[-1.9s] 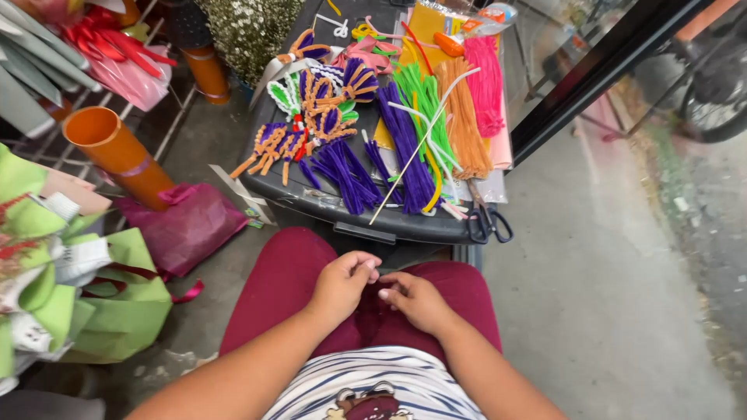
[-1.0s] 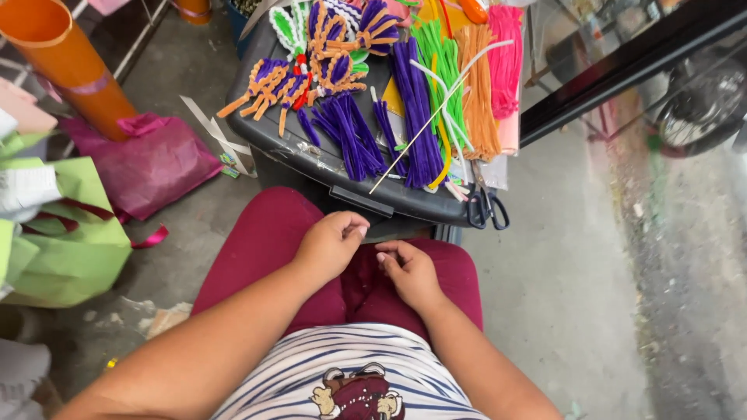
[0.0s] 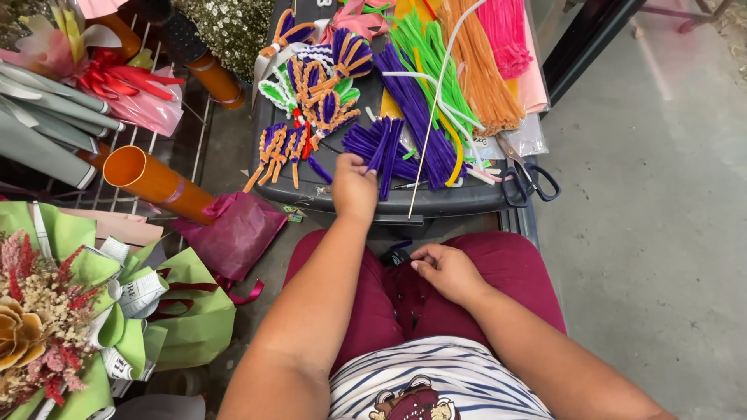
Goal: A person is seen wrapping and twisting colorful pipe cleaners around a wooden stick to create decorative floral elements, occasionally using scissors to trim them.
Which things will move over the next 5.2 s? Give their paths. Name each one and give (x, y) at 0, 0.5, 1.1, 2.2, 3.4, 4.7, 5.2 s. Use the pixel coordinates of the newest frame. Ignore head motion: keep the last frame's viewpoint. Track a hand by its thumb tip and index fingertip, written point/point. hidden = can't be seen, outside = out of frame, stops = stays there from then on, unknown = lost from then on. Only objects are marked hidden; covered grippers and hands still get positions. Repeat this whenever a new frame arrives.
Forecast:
short purple pipe cleaner: (376, 157) (395, 198) (422, 253) (400, 247) (402, 280) (306, 170) (320, 157)
left hand: (373, 174)/(362, 166) (357, 175)/(359, 174) (402, 264)/(403, 261) (374, 269)/(375, 262) (422, 317)/(427, 297) (308, 179)/(303, 169) (370, 189)/(363, 184)
right hand: (418, 265)/(413, 258) (420, 261)/(416, 251) (452, 241)/(445, 226) (427, 265)/(424, 266) (417, 316)/(417, 328) (413, 263)/(407, 277) (408, 265)/(404, 280)

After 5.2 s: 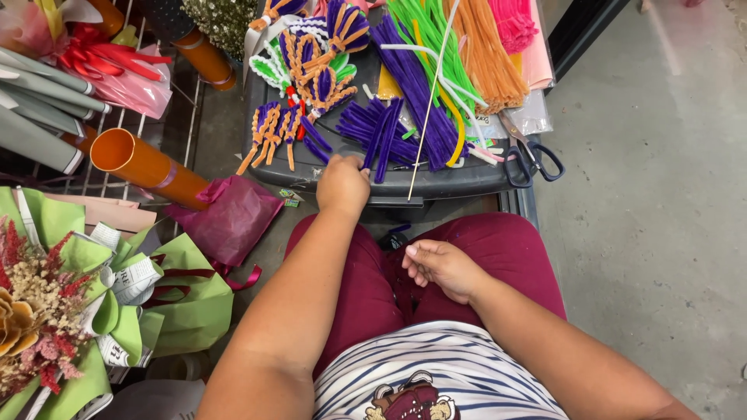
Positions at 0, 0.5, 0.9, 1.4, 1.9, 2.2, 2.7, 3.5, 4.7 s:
short purple pipe cleaner: (373, 140) (369, 137) (416, 223) (421, 194) (419, 212) (416, 220) (404, 241) (311, 159) (312, 146)
short purple pipe cleaner: hidden hidden (366, 141) (366, 141) (366, 141) (366, 141) (366, 141) (366, 141) (384, 188)
left hand: (368, 171)/(360, 166) (370, 160)/(370, 162) (382, 234)/(383, 231) (399, 223)/(403, 218) (409, 223)/(410, 221) (423, 244)/(425, 224) (413, 241)/(417, 237) (315, 161)/(311, 154) (371, 207)/(373, 202)
right hand: (407, 249)/(403, 264) (413, 242)/(411, 251) (456, 220)/(447, 210) (445, 217)/(442, 216) (420, 231)/(417, 241) (425, 248)/(424, 263) (430, 266)/(428, 283) (423, 233)/(415, 244) (435, 223)/(428, 215)

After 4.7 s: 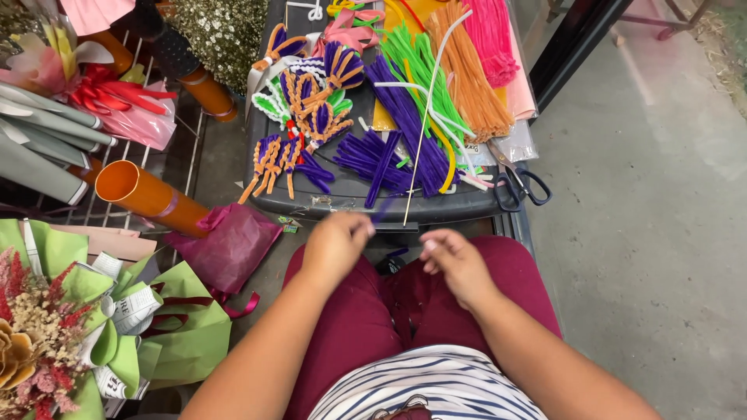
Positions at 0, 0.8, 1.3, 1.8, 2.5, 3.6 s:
short purple pipe cleaner: (381, 212) (376, 291) (395, 235) (412, 241) (390, 272) (316, 168)
left hand: (368, 230)/(370, 225) (336, 283)/(336, 285) (391, 272)/(390, 267) (407, 268)/(401, 263) (401, 281)/(408, 280) (330, 182)/(319, 151)
right hand: (430, 245)/(424, 237) (411, 304)/(422, 307) (412, 267)/(417, 275) (416, 271)/(406, 280) (408, 296)/(415, 316) (408, 270)/(408, 273)

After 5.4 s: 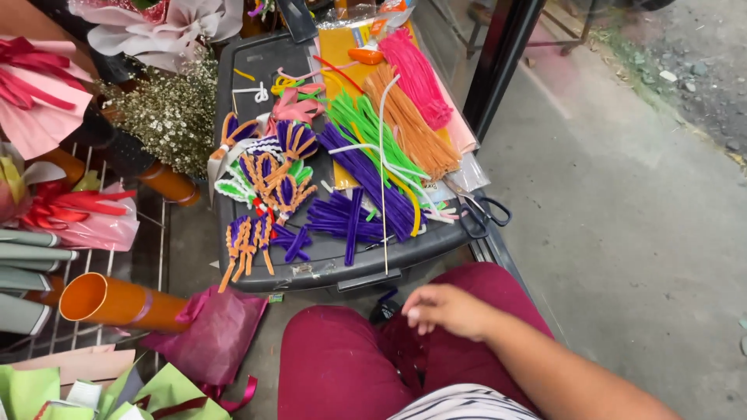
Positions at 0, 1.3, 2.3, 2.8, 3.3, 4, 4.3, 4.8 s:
long orange pipe cleaner: hidden hidden (362, 347) (395, 349) (340, 398) (145, 385) (124, 416) outside
left hand: (256, 411)/(270, 370) (389, 312)/(409, 314) (292, 350)/(320, 342) (224, 370)/(260, 353) (390, 398)/(398, 318) (125, 392)/(159, 349) (112, 411)/(154, 367) (159, 393)/(182, 356)
right hand: (412, 313)/(405, 312) (461, 165)/(463, 155) (476, 333)/(482, 337) (530, 316)/(522, 316) (455, 373)/(450, 370) (357, 305)/(344, 269) (337, 292)/(330, 254) (333, 256)/(333, 243)

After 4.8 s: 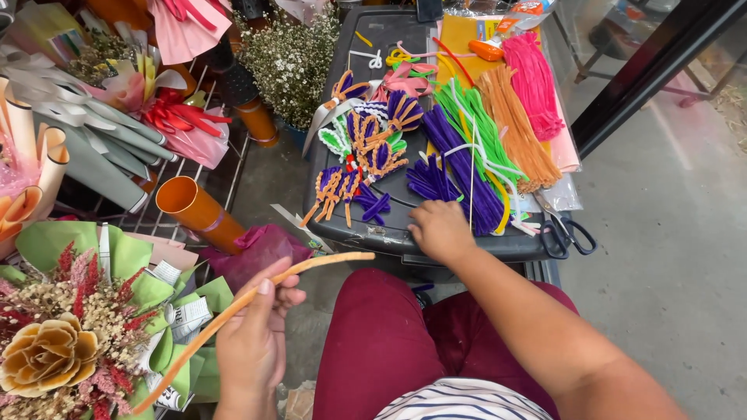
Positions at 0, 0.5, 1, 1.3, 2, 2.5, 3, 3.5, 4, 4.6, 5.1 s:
short purple pipe cleaner: (377, 207) (389, 205) (447, 189) (478, 216) (457, 322) (446, 313) (458, 315) (438, 315) (449, 329) stops
long orange pipe cleaner: (245, 299) (280, 296) (323, 289) (360, 291) (407, 322) (419, 298) (434, 297) (430, 295) (435, 300) (434, 295) (435, 290)
left hand: (266, 283)/(285, 261) (298, 291)/(291, 290) (350, 289)/(348, 282) (379, 285)/(393, 287) (442, 307)/(438, 305) (436, 304)/(423, 284) (451, 313)/(444, 286) (436, 298)/(431, 294) (444, 309)/(433, 303) (439, 298)/(440, 294) (444, 295)/(444, 293)
right hand: (410, 227)/(413, 215) (400, 225)/(378, 215) (445, 188)/(447, 179) (483, 202)/(487, 186) (446, 299)/(452, 286) (464, 299)/(453, 257) (477, 294)/(456, 284) (466, 292)/(459, 280) (469, 304)/(450, 294) (468, 302)/(454, 284) (458, 305)/(454, 288)

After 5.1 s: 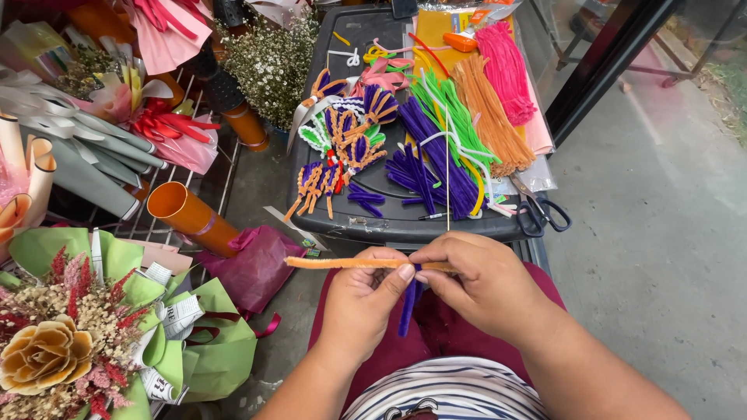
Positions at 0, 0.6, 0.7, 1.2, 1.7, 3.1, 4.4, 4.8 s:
short purple pipe cleaner: (411, 297) (415, 281) (416, 275) (422, 268) (420, 271) (426, 265) (259, 265) (246, 278)
long orange pipe cleaner: (399, 264) (403, 263) (403, 265) (405, 271) (404, 273) (418, 246) (231, 254) (230, 257)
left hand: (409, 268)/(410, 268) (412, 268)/(414, 258) (412, 269)/(417, 255) (415, 273)/(420, 255) (416, 272)/(417, 280) (428, 282)/(435, 288) (249, 249)/(252, 239) (235, 263)/(230, 255)
right hand: (419, 275)/(415, 260) (432, 255)/(418, 259) (425, 261)/(415, 259) (426, 269)/(428, 266) (427, 272)/(430, 267) (435, 253)/(432, 252) (405, 206)/(402, 194) (376, 215)/(371, 205)

